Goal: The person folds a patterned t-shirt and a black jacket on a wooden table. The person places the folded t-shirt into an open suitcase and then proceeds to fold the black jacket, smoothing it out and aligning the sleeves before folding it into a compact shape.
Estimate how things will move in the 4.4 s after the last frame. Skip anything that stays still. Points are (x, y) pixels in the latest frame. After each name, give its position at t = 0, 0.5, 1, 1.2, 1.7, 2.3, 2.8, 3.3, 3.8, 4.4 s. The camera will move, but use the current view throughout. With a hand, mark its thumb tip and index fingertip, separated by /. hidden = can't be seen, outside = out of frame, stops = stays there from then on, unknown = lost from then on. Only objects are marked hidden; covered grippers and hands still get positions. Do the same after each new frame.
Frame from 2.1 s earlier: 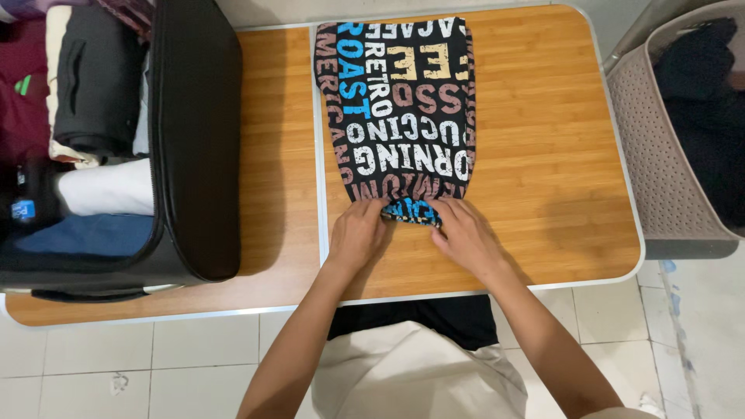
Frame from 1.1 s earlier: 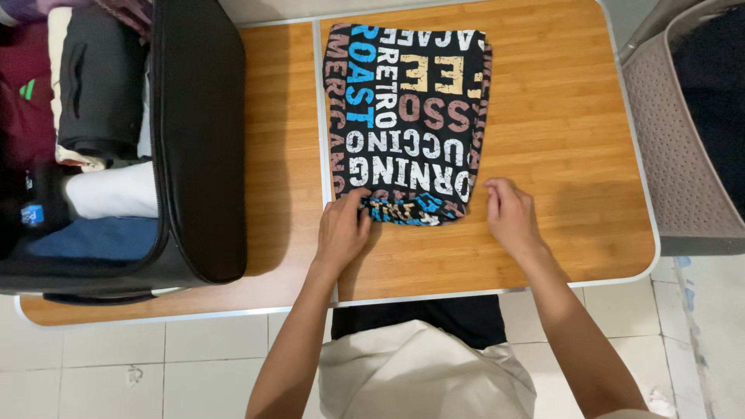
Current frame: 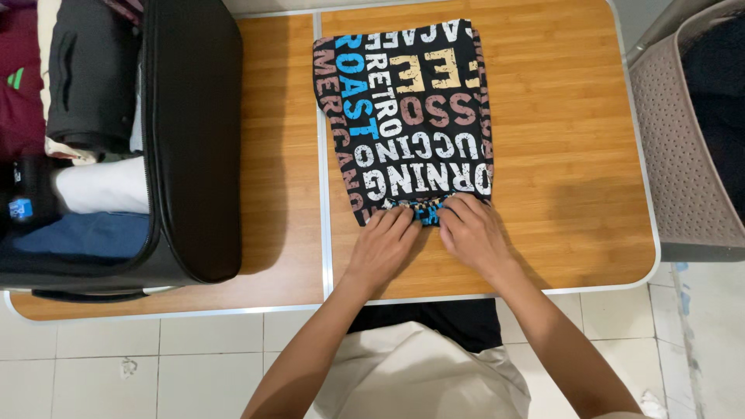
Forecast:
black t-shirt with colorful lettering: (405, 123) (406, 129) (407, 129) (403, 128) (400, 132) stops
left hand: (411, 238)/(415, 219) (389, 212)/(392, 196) (381, 200)/(378, 194) (381, 197)/(378, 192) (413, 225)/(412, 202) (385, 210)/(383, 192) (373, 206)/(377, 194) (358, 195)/(354, 197) (346, 200)/(344, 205) (402, 211)/(410, 190)
right hand: (444, 223)/(440, 213) (461, 204)/(455, 192) (465, 192)/(463, 179) (463, 196)/(454, 187) (438, 221)/(429, 195) (462, 197)/(461, 200) (430, 201)/(425, 190) (428, 192)/(423, 188) (439, 182)/(437, 182) (438, 178)/(437, 174)

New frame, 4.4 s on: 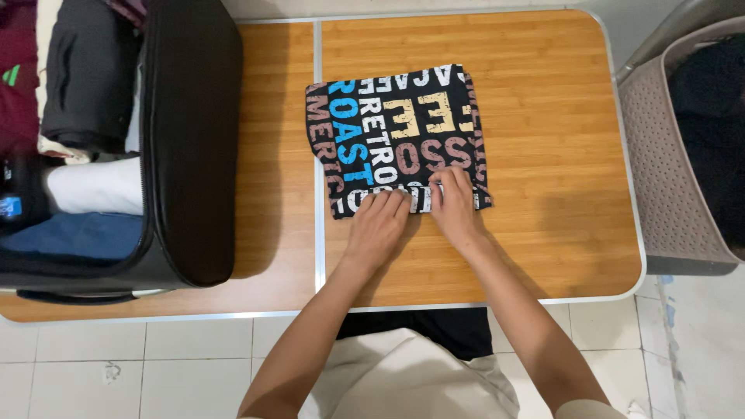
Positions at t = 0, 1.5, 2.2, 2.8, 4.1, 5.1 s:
black t-shirt with colorful lettering: (398, 142) (395, 154) (395, 158) (395, 168) (398, 182) (402, 187)
left hand: (398, 216)/(407, 196) (396, 215)/(394, 193) (364, 196)/(363, 189) (365, 195)/(359, 181) (366, 195)/(358, 186) (391, 195)/(385, 180)
right hand: (434, 185)/(434, 181) (447, 195)/(437, 185) (440, 192)/(435, 189) (453, 192)/(445, 190) (441, 189)/(433, 176) (416, 195)/(418, 178)

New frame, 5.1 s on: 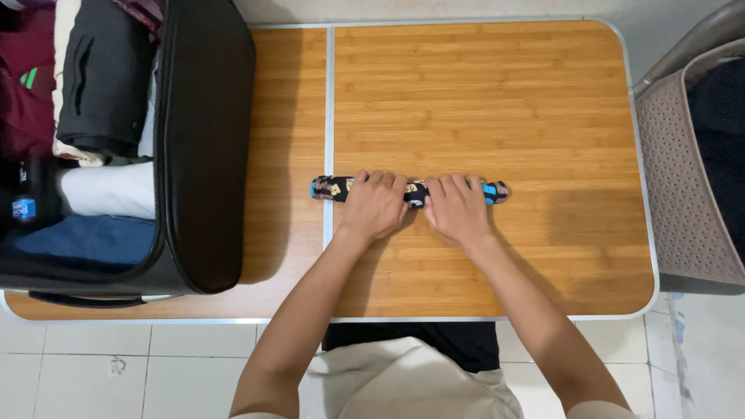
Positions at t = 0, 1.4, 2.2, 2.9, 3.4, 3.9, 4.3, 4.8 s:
black t-shirt with colorful lettering: (413, 192) (411, 203) (412, 198) (408, 195) (384, 185) (208, 145) (85, 188) (131, 218)
left hand: (402, 200)/(397, 185) (389, 195)/(391, 186) (385, 199)/(389, 187) (389, 214)/(391, 183) (354, 193)/(363, 175) (144, 169)/(144, 157) outside (69, 241)/(61, 225)
right hand: (427, 200)/(430, 184) (480, 206)/(477, 204) (493, 214)/(501, 207) (448, 220)/(446, 186) (443, 204)/(439, 182) (293, 163)/(266, 138) (104, 201)/(78, 196) (167, 224)/(143, 218)

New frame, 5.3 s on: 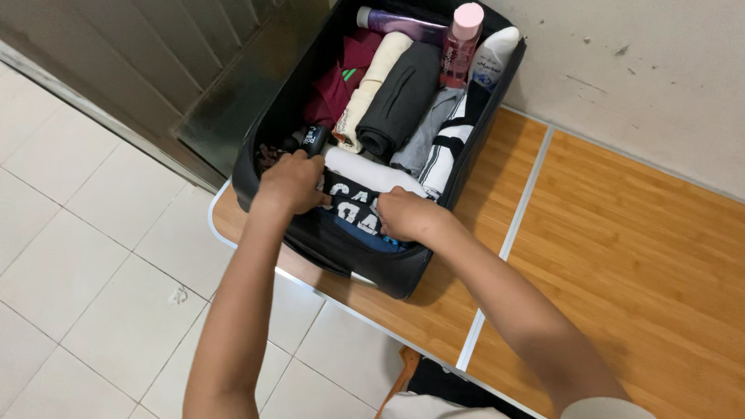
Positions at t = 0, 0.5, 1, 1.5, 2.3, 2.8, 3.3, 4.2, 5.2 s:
black t-shirt with colorful lettering: (343, 200) (342, 193) (338, 164) stops
left hand: (328, 204)/(317, 174) (320, 192)/(318, 174) (550, 205)/(552, 193) outside outside outside outside outside outside
right hand: (387, 230)/(389, 224) (384, 218)/(391, 216) (597, 220)/(588, 211) outside outside outside outside outside outside

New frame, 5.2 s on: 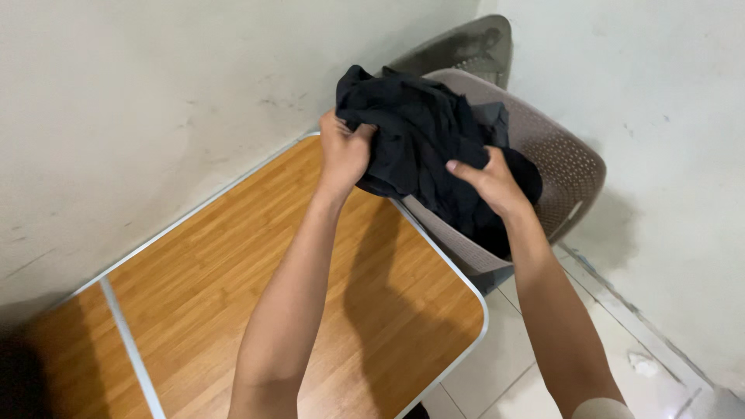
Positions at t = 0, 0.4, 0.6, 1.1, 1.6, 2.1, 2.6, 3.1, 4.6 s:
black jacket: (419, 140) (302, 124) (180, 165) (222, 292) (240, 312) (266, 319) (218, 323) (244, 320) (260, 316)
left hand: (373, 124)/(379, 111) (199, 140)/(188, 113) (65, 192)/(27, 160) (99, 357)/(92, 339) (157, 355)/(128, 341) (160, 346)/(152, 355) (73, 382)/(58, 393) (179, 371)/(162, 354) (220, 339)/(216, 341)
right hand: (449, 165)/(454, 151) (361, 111)/(360, 91) (228, 139)/(221, 112) (177, 304)/(163, 283) (249, 350)/(229, 333) (289, 298)/(276, 280) (247, 250)/(209, 238) (229, 338)/(186, 307) (218, 325)/(222, 319)

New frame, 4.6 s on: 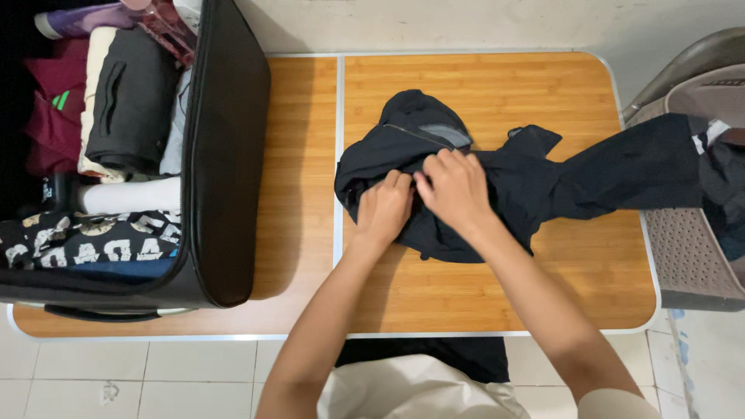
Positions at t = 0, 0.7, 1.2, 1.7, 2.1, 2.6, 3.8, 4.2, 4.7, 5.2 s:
black jacket: (460, 196) (462, 185) (463, 209) (463, 208) (449, 188) (442, 198) (450, 200) (448, 204) (445, 198) (440, 188)
left hand: (409, 188)/(405, 187) (395, 169)/(393, 164) (420, 209)/(418, 199) (372, 191)/(377, 167) (343, 175)/(338, 150) (408, 209)/(398, 189) (418, 201)/(422, 189) (397, 207)/(389, 200) (395, 166)/(392, 162) (338, 171)/(338, 173)
right hand: (420, 176)/(431, 173) (470, 121)/(478, 110) (418, 180)/(421, 175) (427, 194)/(428, 187) (514, 143)/(511, 139) (427, 227)/(418, 201) (426, 210)/(417, 150) (433, 216)/(429, 150) (443, 172)/(433, 155) (490, 115)/(474, 110)

